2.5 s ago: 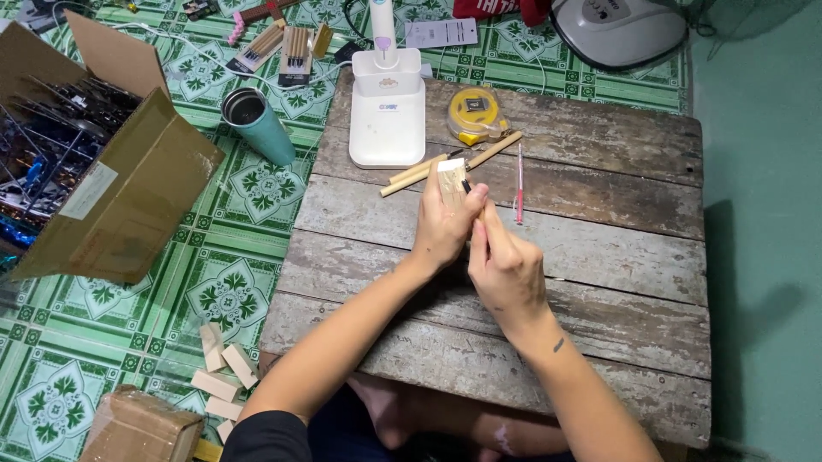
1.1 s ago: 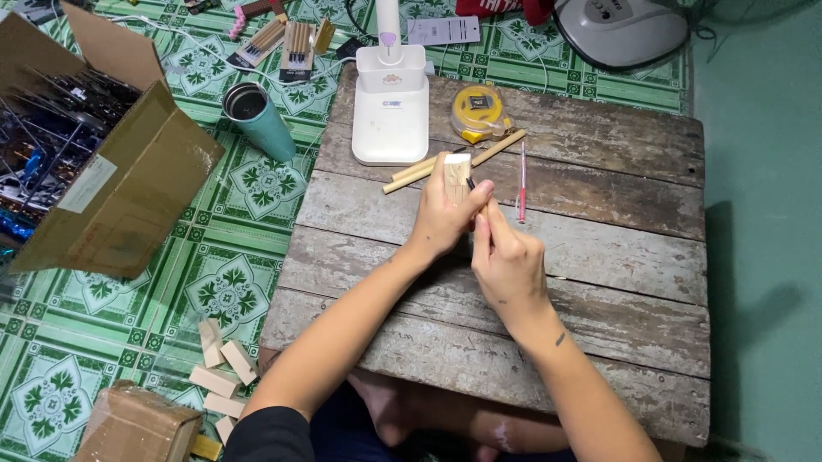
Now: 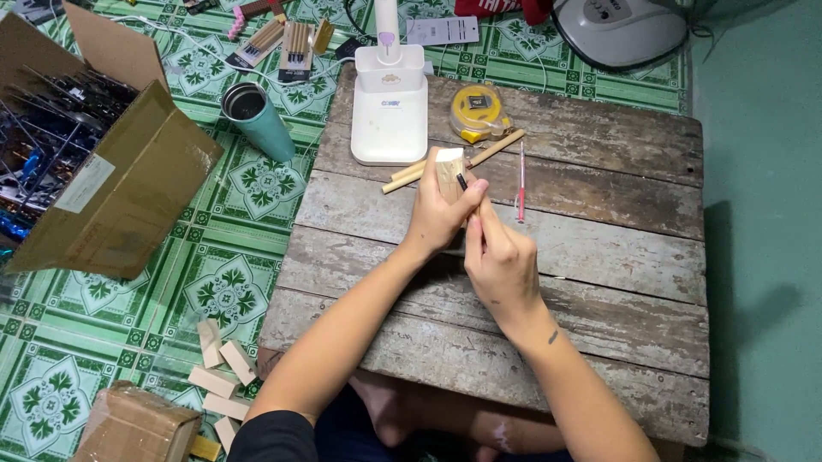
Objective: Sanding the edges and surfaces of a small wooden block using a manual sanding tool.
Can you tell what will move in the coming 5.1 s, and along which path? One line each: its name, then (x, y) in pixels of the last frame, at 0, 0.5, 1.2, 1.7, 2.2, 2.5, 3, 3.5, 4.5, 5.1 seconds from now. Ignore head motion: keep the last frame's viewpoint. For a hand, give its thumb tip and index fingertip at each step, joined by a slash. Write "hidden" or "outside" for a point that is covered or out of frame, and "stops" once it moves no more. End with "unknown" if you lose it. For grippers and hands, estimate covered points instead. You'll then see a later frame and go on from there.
small pale wooden block: (450, 172) (456, 176) (455, 179) (454, 174) (454, 178) (456, 176) (461, 185) (455, 176) stops
left hand: (490, 183)/(467, 166) (491, 177)/(473, 185) (484, 170)/(476, 186) (490, 174)/(473, 181) (486, 173)/(473, 185) (493, 185)/(477, 184) (491, 183)/(480, 191) (494, 188)/(472, 180) stops

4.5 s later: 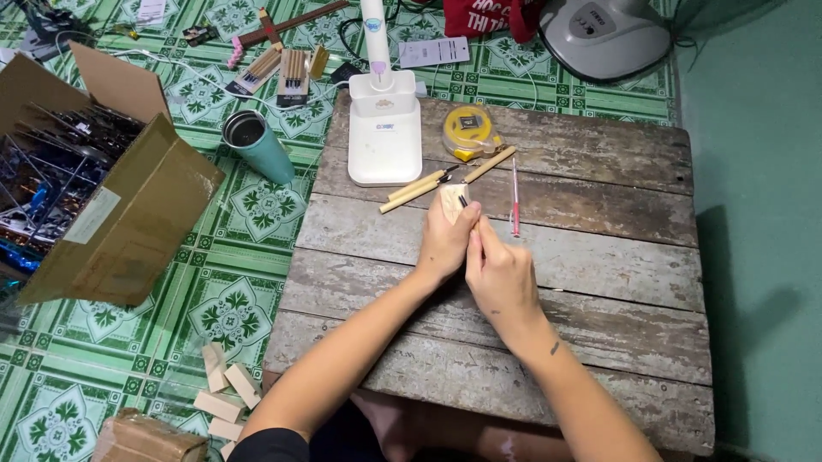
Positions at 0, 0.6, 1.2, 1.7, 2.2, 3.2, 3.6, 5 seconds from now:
small pale wooden block: (453, 201) (452, 199) (452, 194) (455, 204) (451, 194) (453, 203) (450, 197) (422, 192)
wood-handled carving tool with dark blade: (471, 210) (472, 208) (473, 213) (473, 204) (471, 211) (471, 204) (470, 209) (451, 180)
left hand: (480, 203)/(465, 206) (487, 197)/(467, 203) (490, 203)/(464, 196) (485, 196)/(474, 211) (489, 201)/(463, 195) (481, 195)/(474, 208) (487, 202)/(467, 200) (425, 173)/(419, 168)
right hand: (474, 235)/(475, 209) (476, 228)/(477, 203) (476, 235)/(478, 207) (476, 228)/(478, 201) (475, 233)/(477, 206) (475, 229)/(476, 202) (474, 231)/(475, 204) (456, 191)/(443, 174)

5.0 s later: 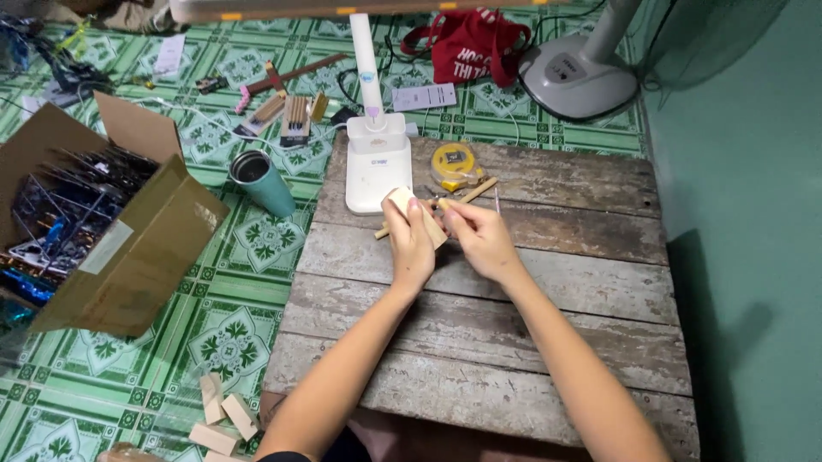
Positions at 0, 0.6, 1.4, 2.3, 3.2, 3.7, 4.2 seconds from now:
small pale wooden block: (416, 216) (380, 158) (386, 153) (390, 159) (406, 172) (348, 148) (348, 161)
wood-handled carving tool with dark blade: (443, 205) (414, 161) (412, 152) (411, 160) (423, 167) (474, 233) (460, 251)
left hand: (419, 198)/(414, 194) (410, 145)/(378, 148) (413, 139)/(387, 141) (415, 146)/(403, 148) (422, 157)/(424, 160) (365, 149)/(341, 133) (359, 153)/(330, 132)
right hand: (448, 215)/(436, 200) (420, 170)/(408, 154) (424, 165)/(409, 154) (420, 174)/(408, 165) (429, 183)/(422, 169) (480, 246)/(471, 235) (466, 256)/(456, 250)

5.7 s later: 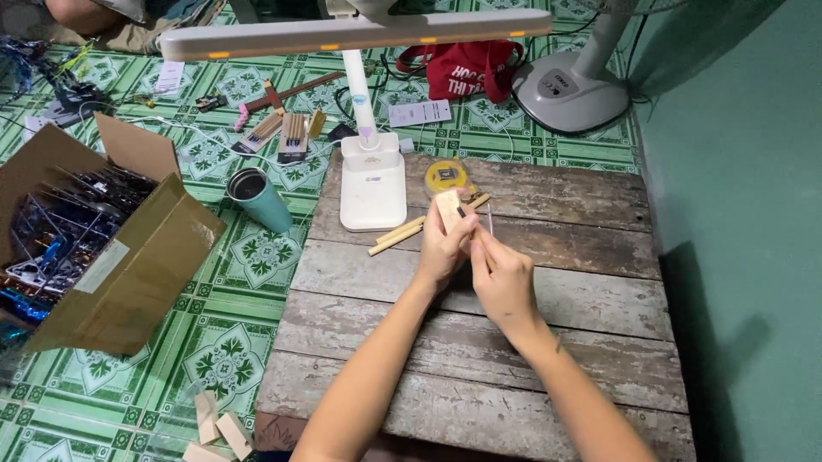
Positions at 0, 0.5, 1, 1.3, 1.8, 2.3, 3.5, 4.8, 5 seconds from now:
small pale wooden block: (450, 212) (440, 210) (438, 208) (438, 205) stops
wood-handled carving tool with dark blade: (470, 222) (456, 212) (448, 205) (448, 197) (449, 203) (450, 203) (450, 203) (453, 209) (451, 198)
left hand: (478, 220)/(464, 190) (470, 206)/(460, 197) (461, 201)/(459, 204) (459, 197)/(459, 204) stops
right hand: (476, 243)/(469, 224) (462, 228)/(458, 235) (452, 218)/(452, 223) (448, 213)/(450, 210) (449, 220)/(454, 216) (451, 220)/(456, 221) (452, 222)/(458, 220) (452, 219)/(458, 214) (450, 216)/(458, 209)

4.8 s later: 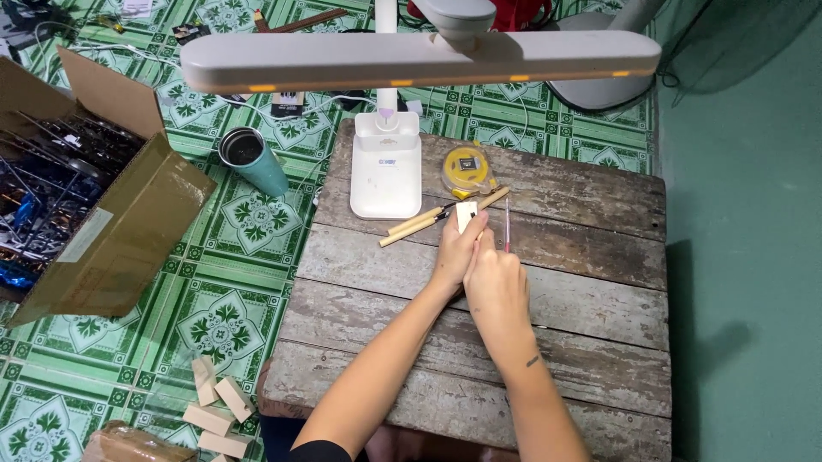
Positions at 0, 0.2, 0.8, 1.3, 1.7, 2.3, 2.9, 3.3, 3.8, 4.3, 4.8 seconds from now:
right hand: (478, 246)/(483, 237) (477, 241)/(484, 231) (478, 247)/(484, 231) (481, 250)/(486, 238) (476, 243)/(481, 231) (477, 248)/(485, 231) (483, 245)/(487, 236) (475, 234)/(482, 218) (477, 245)/(484, 233) stops

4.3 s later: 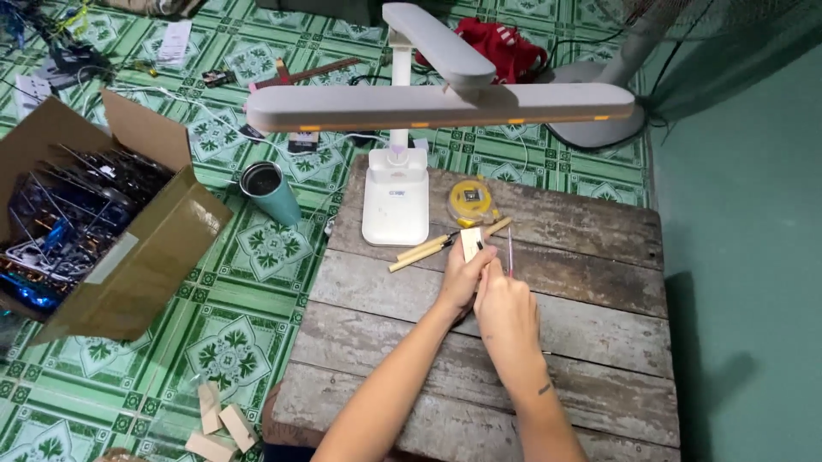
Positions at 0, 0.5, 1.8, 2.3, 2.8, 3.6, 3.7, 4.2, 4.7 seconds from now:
left hand: (500, 252)/(492, 239) (496, 246)/(490, 247) (500, 258)/(487, 249) (497, 246)/(492, 260) (498, 252)/(484, 240) (497, 241)/(492, 254) (496, 239)/(492, 255) (500, 244)/(485, 231) (501, 251)/(488, 230)

